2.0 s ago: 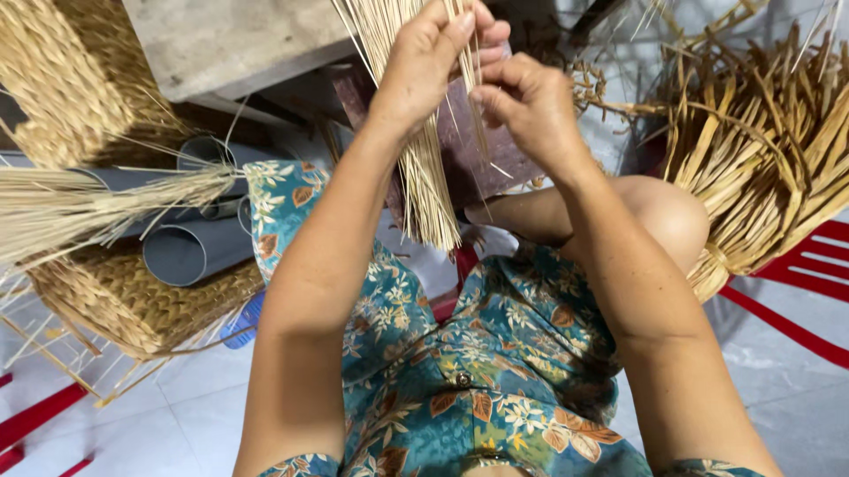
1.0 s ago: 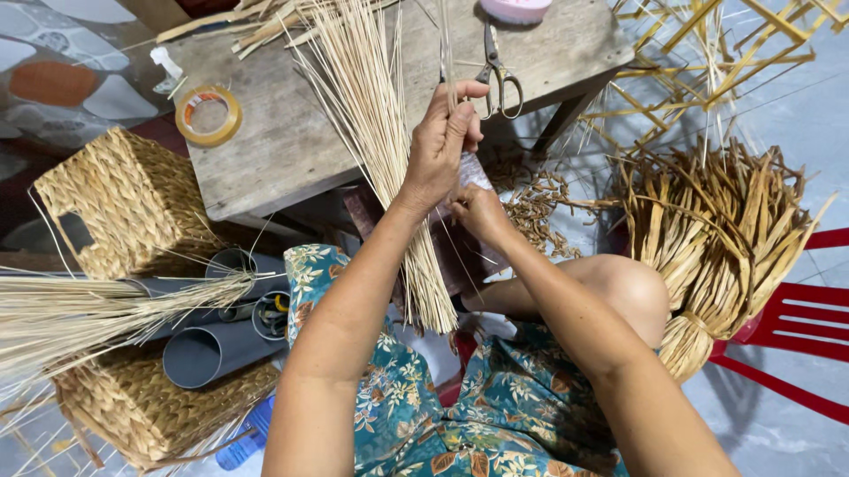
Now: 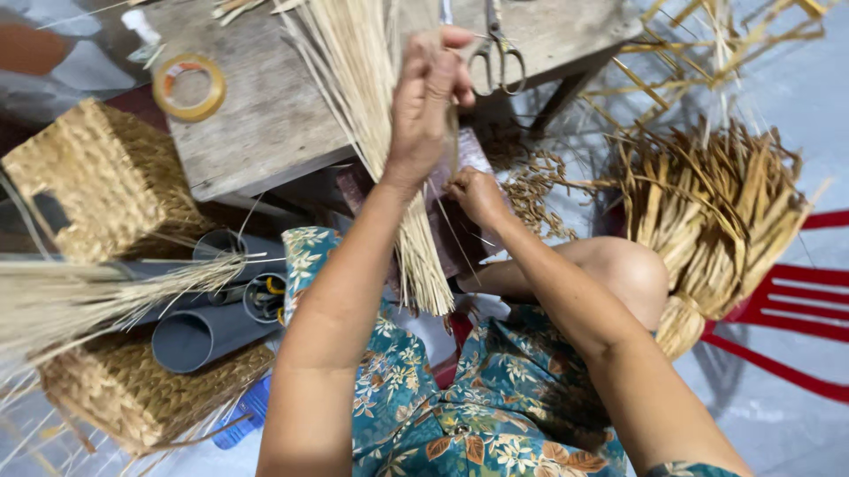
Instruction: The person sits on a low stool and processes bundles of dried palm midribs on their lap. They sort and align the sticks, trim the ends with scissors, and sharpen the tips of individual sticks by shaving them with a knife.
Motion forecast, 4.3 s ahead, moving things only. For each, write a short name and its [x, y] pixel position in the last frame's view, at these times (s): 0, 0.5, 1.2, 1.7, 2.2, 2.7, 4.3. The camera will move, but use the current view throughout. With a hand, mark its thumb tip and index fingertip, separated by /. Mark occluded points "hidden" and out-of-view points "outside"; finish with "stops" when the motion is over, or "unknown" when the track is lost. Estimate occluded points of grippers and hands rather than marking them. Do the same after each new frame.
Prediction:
small bunch of palm midribs: [451, 119] [453, 129] [431, 123] [412, 169] [420, 189] [423, 210] [541, 139]
metal scissors: [495, 42] [495, 42] [495, 42] [495, 42] [495, 42] [495, 42] [632, 150]
left hand: [445, 55]/[469, 45] [445, 66]/[469, 54] [390, 27]/outside [291, 26]/[320, 29] [301, 34]/[330, 69] [357, 59]/[379, 78] [515, 167]/[529, 182]
right hand: [443, 186]/[445, 183] [448, 185]/[445, 182] [477, 228]/[480, 224] [492, 251]/[493, 260] [490, 256]/[496, 258] [516, 168]/[506, 159] [626, 190]/[615, 140]

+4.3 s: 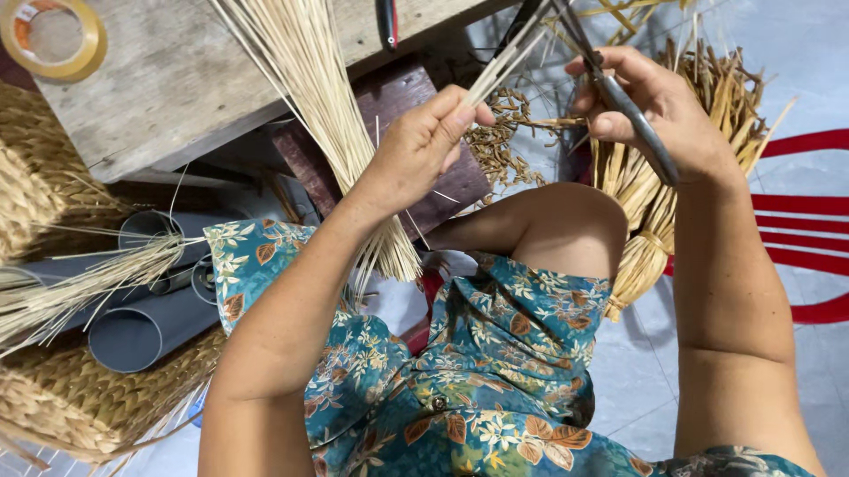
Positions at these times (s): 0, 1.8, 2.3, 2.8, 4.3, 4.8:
large bundle of palm midribs: [334, 126] [334, 126] [348, 136] [337, 160] [337, 179] [347, 190]
small bunch of palm midribs: [497, 72] [369, 161] [392, 119] [377, 117] [378, 158] [353, 144]
right hand: [593, 127]/[581, 68] [407, 161]/[396, 181] [396, 70]/[377, 76] [375, 69]/[362, 65] [365, 68]/[376, 42] [338, 142]/[344, 147]

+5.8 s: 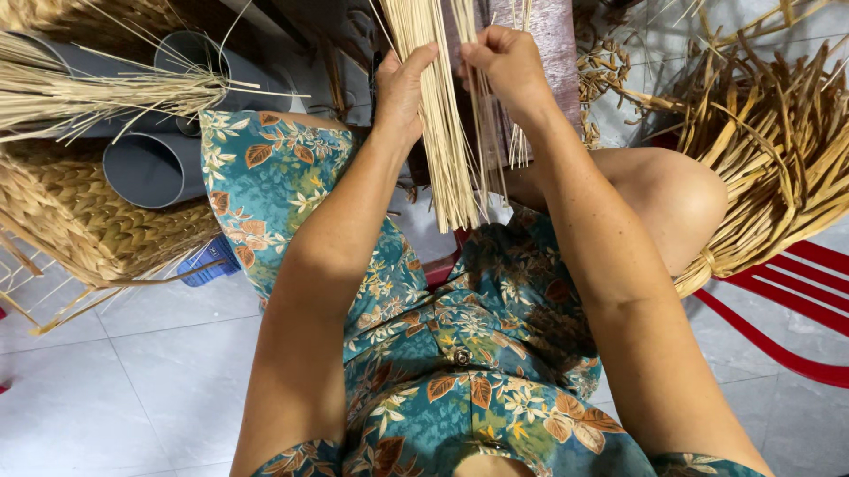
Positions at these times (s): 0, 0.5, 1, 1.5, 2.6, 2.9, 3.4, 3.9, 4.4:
large bundle of palm midribs: [438, 99] [438, 92] [436, 94] [446, 100] [450, 100] [450, 102] [453, 109] [449, 113] [458, 115]
left hand: [437, 34]/[432, 25] [441, 36]/[434, 29] [420, 23]/[435, 30] [421, 21]/[425, 20] [429, 33]/[425, 22] [417, 30]/[418, 23] [440, 25]/[431, 22] [442, 32]/[435, 26] [441, 35]/[432, 26]
right hand: [448, 30]/[449, 44] [441, 45]/[439, 47] [462, 30]/[449, 35] [432, 47]/[430, 40] [430, 49]/[432, 33] [443, 37]/[433, 34] [438, 34]/[436, 34] [447, 30]/[437, 38] [437, 41]/[431, 33]

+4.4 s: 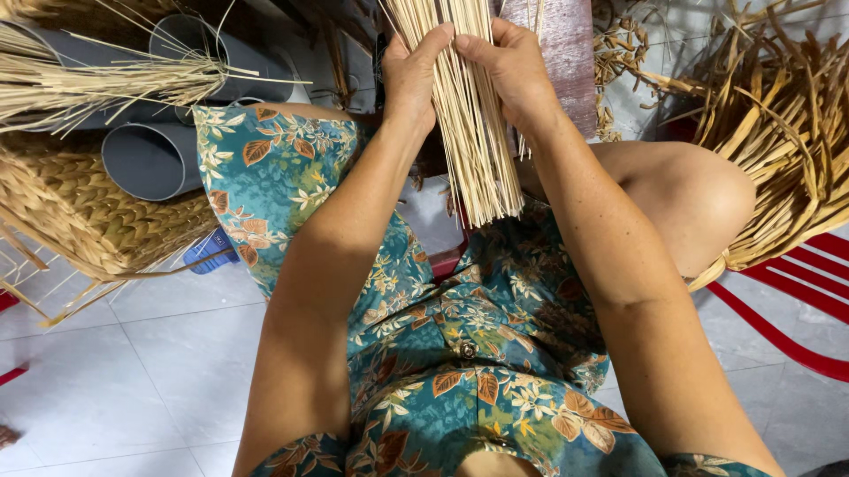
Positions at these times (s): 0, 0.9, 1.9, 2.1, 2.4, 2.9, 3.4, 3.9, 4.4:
large bundle of palm midribs: [467, 99] [458, 101] [457, 99] [449, 98] [454, 100] [438, 83] [440, 65] outside outside
single palm midrib: hidden hidden hidden hidden hidden [593, 110] [666, 82] [570, 25] hidden
left hand: [450, 13]/[441, 4] [454, 17]/[443, 9] [455, 14]/[444, 7] [453, 13]/[444, 9] [456, 13]/[449, 5] [440, 9]/[440, 4] outside [449, 2]/outside [517, 29]/outside
right hand: [446, 19]/[440, 11] [459, 6]/[450, 9] outside outside [480, 23]/outside outside/[559, 11] outside outside outside

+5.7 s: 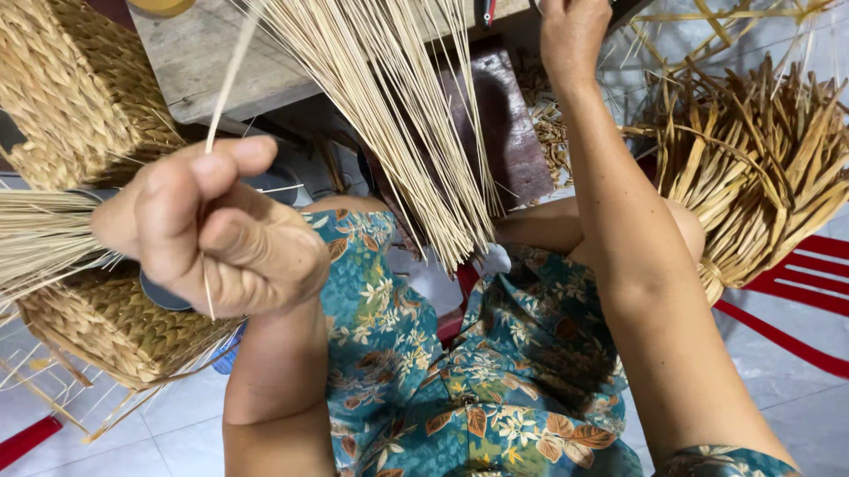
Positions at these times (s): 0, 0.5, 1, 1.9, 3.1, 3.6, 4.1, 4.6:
single palm midrib: [228, 86] [204, 88] [234, 82] hidden hidden [202, 111] [221, 134] [234, 153]
left hand: [223, 232]/[163, 174] [266, 235]/[229, 199] [299, 181]/[282, 132] [451, 126]/[438, 93] [455, 167]/[458, 117] [336, 124]/[286, 100] [394, 98]/[390, 70] [372, 87]/[370, 66]

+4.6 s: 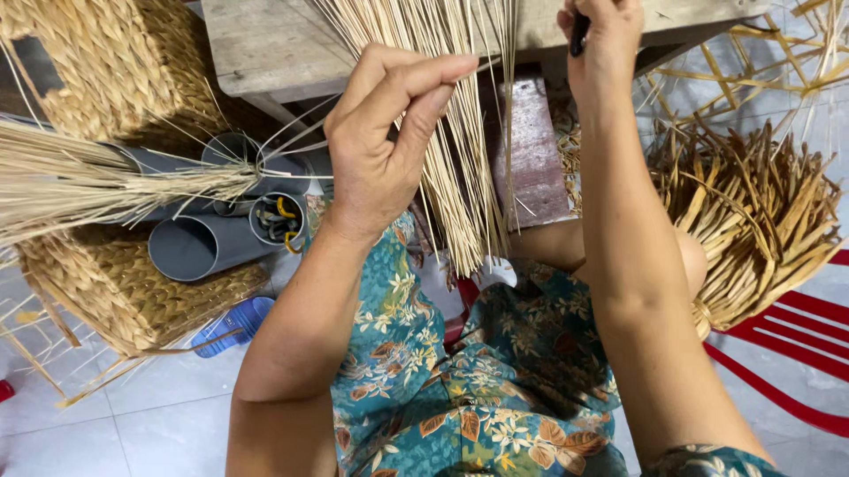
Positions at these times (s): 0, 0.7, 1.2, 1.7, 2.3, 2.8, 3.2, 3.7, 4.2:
black-handled knife: hidden [655, 105] [769, 147] [588, 140] [622, 135] [549, 152] [623, 147] [560, 189] [657, 170]
single palm midrib: [312, 130] [383, 125] [531, 53] [496, 108] [494, 99] [463, 93] [499, 99] [576, 121] [568, 147]
left hand: [449, 90]/[457, 71] [542, 109]/[563, 54] [418, 68]/[414, 55] outside/[344, 16] [366, 20]/[370, 11] [436, 44]/[443, 44] [482, 130]/[494, 119] [490, 167]/[494, 154] [485, 179]/[489, 164]

